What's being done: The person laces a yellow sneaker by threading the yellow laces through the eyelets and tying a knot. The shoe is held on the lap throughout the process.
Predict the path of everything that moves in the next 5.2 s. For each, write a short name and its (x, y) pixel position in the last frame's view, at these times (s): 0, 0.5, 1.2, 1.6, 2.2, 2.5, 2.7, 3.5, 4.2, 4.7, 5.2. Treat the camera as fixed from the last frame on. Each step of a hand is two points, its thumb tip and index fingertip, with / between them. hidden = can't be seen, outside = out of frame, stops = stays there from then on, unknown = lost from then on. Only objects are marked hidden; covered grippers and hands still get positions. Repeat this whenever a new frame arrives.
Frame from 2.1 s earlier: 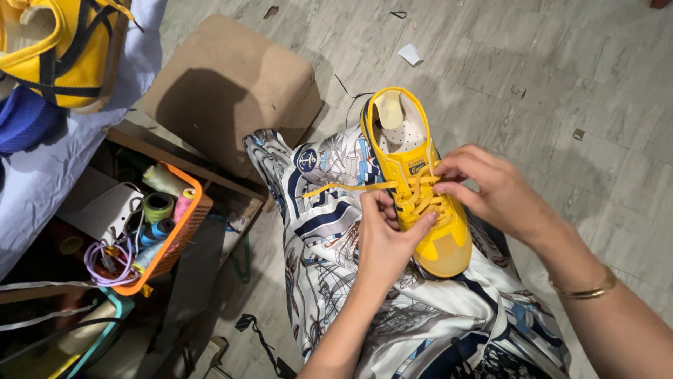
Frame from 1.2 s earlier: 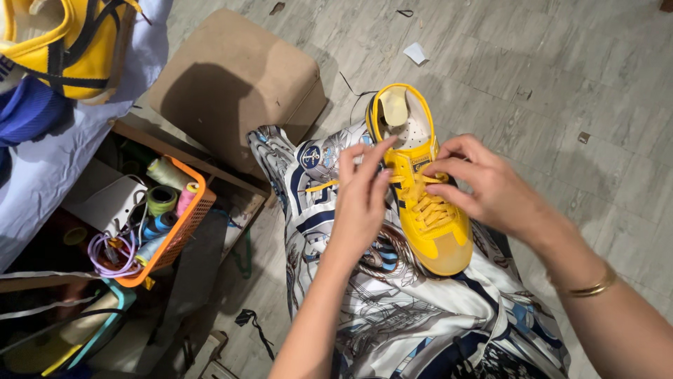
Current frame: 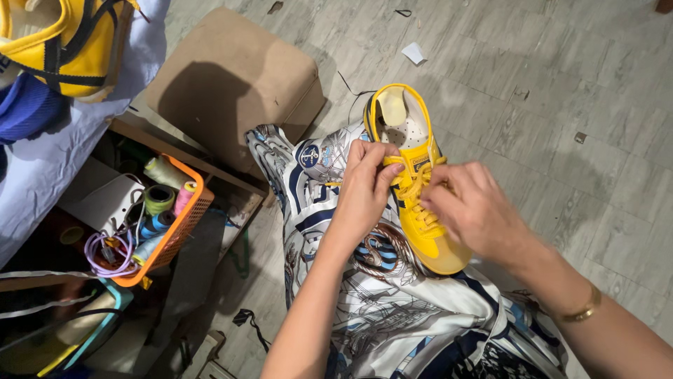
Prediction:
yellow shoelace: (417, 189) (421, 190) (426, 199) stops
left hand: (399, 167)/(395, 153) (398, 171)/(395, 156) (400, 206)/(394, 194) (413, 219)/(411, 208) (423, 221)/(397, 207) (422, 216)/(402, 201) (418, 215)/(403, 203) (402, 210)/(401, 204) (425, 220)/(392, 195) (422, 219)/(392, 194) (420, 217)/(395, 193)
right hand: (427, 208)/(429, 197) (424, 225)/(423, 208) (466, 173)/(464, 161) (447, 200)/(447, 186) (455, 195)/(453, 190) (455, 196)/(454, 192) (443, 205)/(448, 189) (447, 194)/(448, 188) (454, 192)/(450, 191) (457, 195)/(458, 187) (447, 219)/(449, 207)

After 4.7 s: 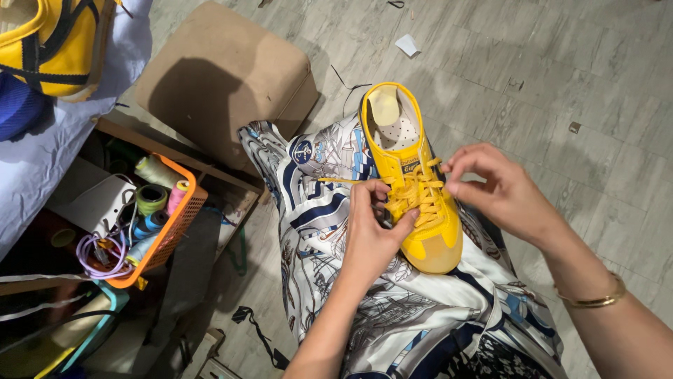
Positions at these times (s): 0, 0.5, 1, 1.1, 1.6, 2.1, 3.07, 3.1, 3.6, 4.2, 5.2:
left hand: (416, 213)/(386, 189) (414, 211)/(388, 187) (414, 211)/(388, 185) (416, 211)/(390, 185) (416, 211)/(390, 188) (421, 222)/(418, 209) (415, 223)/(414, 220) (415, 222)/(414, 219) (397, 221)/(420, 196) (410, 215)/(420, 193) (411, 213)/(422, 192)
right hand: (450, 189)/(451, 180) (441, 213)/(442, 200) (455, 213)/(452, 202) (450, 213)/(449, 198) (463, 192)/(461, 180) (437, 226)/(426, 195) (454, 216)/(445, 205) (454, 219)/(445, 207) (448, 231)/(443, 219) (456, 229)/(448, 216) (447, 243)/(447, 234)

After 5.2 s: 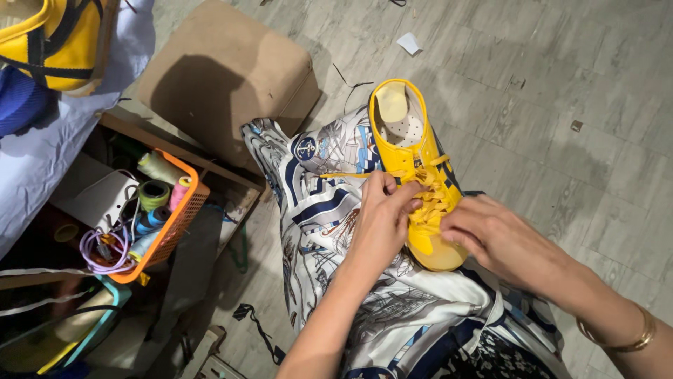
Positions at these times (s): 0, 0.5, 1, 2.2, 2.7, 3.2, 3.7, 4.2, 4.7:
yellow sneaker: (417, 176) (420, 177) (421, 176) (411, 179) (410, 178) (410, 177) (411, 177) (409, 178) (364, 146)
yellow shoelace: (428, 193) (432, 196) (432, 198) (422, 195) (422, 192) (420, 192) (424, 192) (422, 192) (378, 159)
left hand: (412, 208)/(424, 187) (414, 209)/(428, 185) (431, 166)/(412, 148) (426, 161)/(395, 165) (428, 151)/(396, 164) (433, 153)/(397, 166) (435, 154)/(398, 166) (430, 156)/(394, 168) (380, 114)/(355, 130)
right hand: (449, 238)/(448, 229) (461, 240)/(464, 232) (458, 242)/(456, 227) (441, 207)/(442, 177) (444, 210)/(446, 184) (448, 224)/(430, 207) (448, 209)/(443, 196) (458, 193)/(456, 182) (452, 152)/(450, 138)

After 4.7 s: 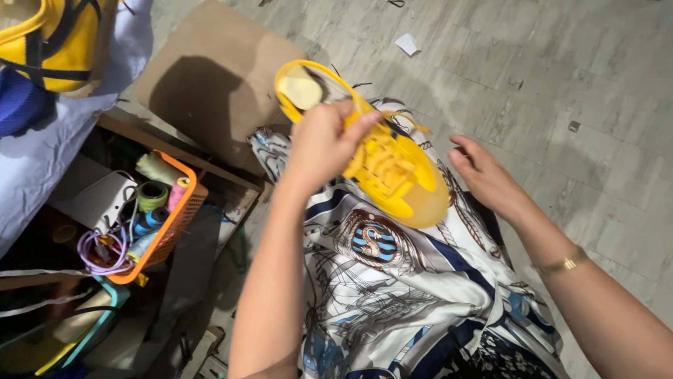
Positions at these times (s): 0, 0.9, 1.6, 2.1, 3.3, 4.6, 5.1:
yellow sneaker: (365, 147) (327, 143) (294, 111) (228, 152) (266, 170) (349, 207) (350, 210)
yellow shoelace: (379, 161) (342, 158) (313, 127) (255, 171) (293, 191) (349, 212) (350, 215)
left hand: (380, 116)/(356, 131) (344, 114)/(315, 127) (309, 73)/(269, 95) (233, 113)/(212, 129) (281, 132)/(248, 152) (328, 223)/(323, 219) (351, 246)/(347, 240)
right hand: (452, 154)/(451, 140) (459, 143)/(465, 136) (386, 164)/(377, 154) (394, 105)/(386, 96) (401, 141)/(403, 120) (388, 208)/(380, 198) (381, 212)/(373, 208)

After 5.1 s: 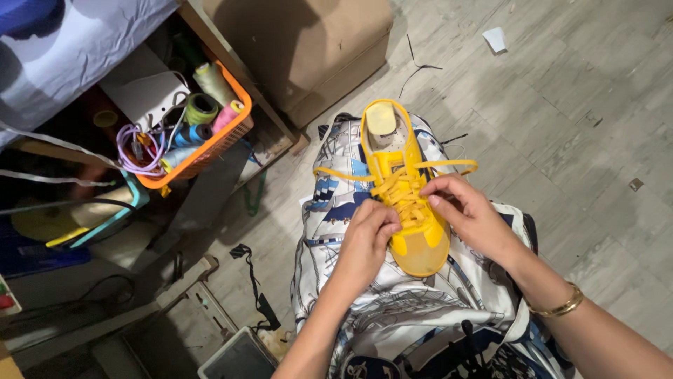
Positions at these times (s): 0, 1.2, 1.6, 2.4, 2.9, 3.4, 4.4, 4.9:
left hand: (396, 226)/(395, 219) (394, 233)/(393, 225) (400, 239)/(398, 224) (398, 245)/(392, 219) (412, 233)/(394, 186) (410, 243)/(395, 193) stops
right hand: (434, 202)/(427, 195) (438, 203)/(426, 197) (429, 218)/(423, 203) (433, 217)/(430, 205) (423, 194)/(425, 190) (421, 197)/(422, 187) (408, 224)/(408, 213) (406, 217)/(407, 206)

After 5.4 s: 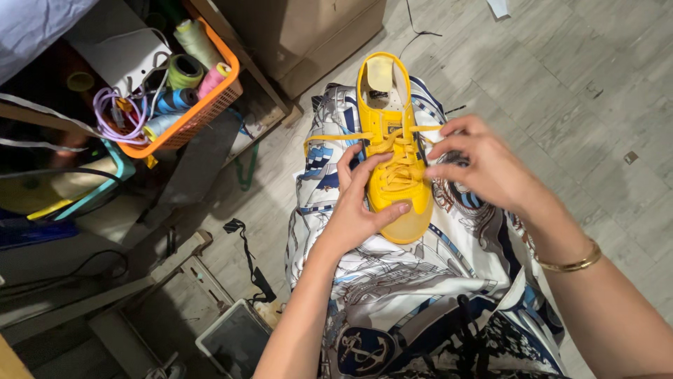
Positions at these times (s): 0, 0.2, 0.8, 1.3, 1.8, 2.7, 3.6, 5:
left hand: (408, 212)/(388, 160) (408, 212)/(388, 160) (407, 211)/(387, 159) (387, 183)/(378, 171) (379, 182)/(375, 173) (378, 174)/(377, 162) (369, 165)/(366, 164) (387, 169)/(381, 159)
right hand: (431, 172)/(434, 158) (425, 189)/(425, 169) (442, 154)/(436, 142) (419, 170)/(415, 153) (409, 174)/(403, 158) (407, 179)/(405, 175) (406, 162)/(409, 136) (421, 170)/(411, 161)

